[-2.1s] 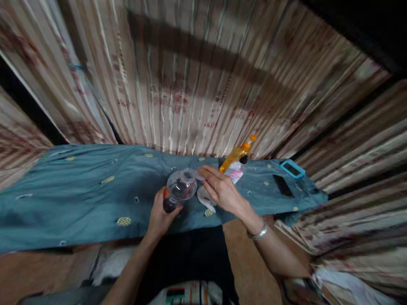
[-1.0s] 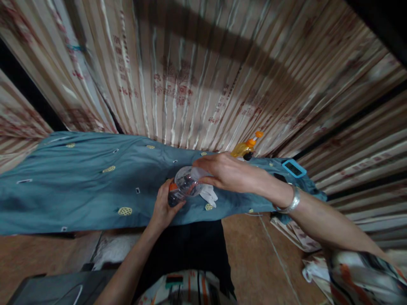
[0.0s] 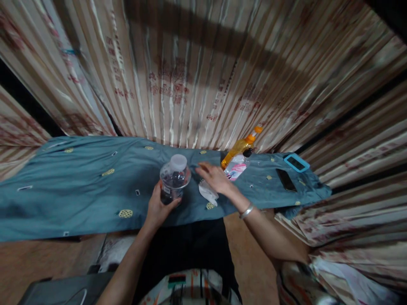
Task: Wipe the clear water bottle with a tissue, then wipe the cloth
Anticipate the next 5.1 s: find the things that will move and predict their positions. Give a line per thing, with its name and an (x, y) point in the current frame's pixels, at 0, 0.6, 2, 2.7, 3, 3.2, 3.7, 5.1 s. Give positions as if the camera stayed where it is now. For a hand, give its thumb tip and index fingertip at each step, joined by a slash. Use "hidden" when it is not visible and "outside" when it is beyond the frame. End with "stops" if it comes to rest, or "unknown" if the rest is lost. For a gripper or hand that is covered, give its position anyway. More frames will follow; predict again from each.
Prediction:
clear water bottle with white cap: (174, 180) (175, 178) (182, 175) (186, 176) (185, 174) (189, 173) (184, 177) (181, 183)
white tissue: (208, 193) (199, 163) (196, 174) (202, 177) (197, 174) (191, 191) (199, 178) (198, 179)
left hand: (179, 197)/(166, 180) (181, 195)/(168, 179) (189, 194)/(176, 177) (190, 193)/(180, 177) (192, 194)/(180, 175) (191, 196)/(181, 174) (191, 195)/(182, 175) (189, 202)/(175, 180)
right hand: (194, 169)/(194, 167) (195, 156)/(187, 156) (186, 175)/(194, 158) (206, 168)/(194, 163) (196, 170)/(194, 159) (198, 182)/(195, 171) (204, 169)/(195, 161) (195, 162)/(185, 168)

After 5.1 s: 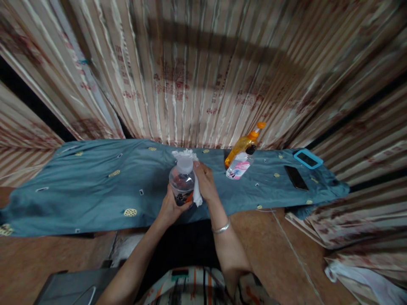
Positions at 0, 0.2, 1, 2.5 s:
white tissue: (195, 178) (200, 186) (191, 176) (194, 208)
right hand: (194, 161)/(185, 167) (192, 161)/(188, 170) (198, 170)/(193, 159) (191, 179)/(185, 186)

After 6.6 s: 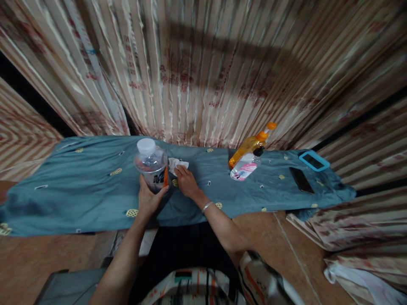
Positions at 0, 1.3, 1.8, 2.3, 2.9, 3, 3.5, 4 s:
clear water bottle with white cap: (153, 166) (152, 164) (150, 164) (147, 165) (145, 165) (145, 165) (145, 167) (145, 171)
white tissue: (177, 166) (193, 175) (174, 194) (222, 189) (207, 190) (196, 190) (177, 173) (220, 164)
right hand: (178, 176)/(173, 171) (192, 189)/(188, 180) (174, 211)/(167, 199) (230, 207)/(222, 194) (209, 207)/(203, 195) (195, 208)/(190, 195) (184, 185)/(178, 178) (222, 176)/(220, 166)

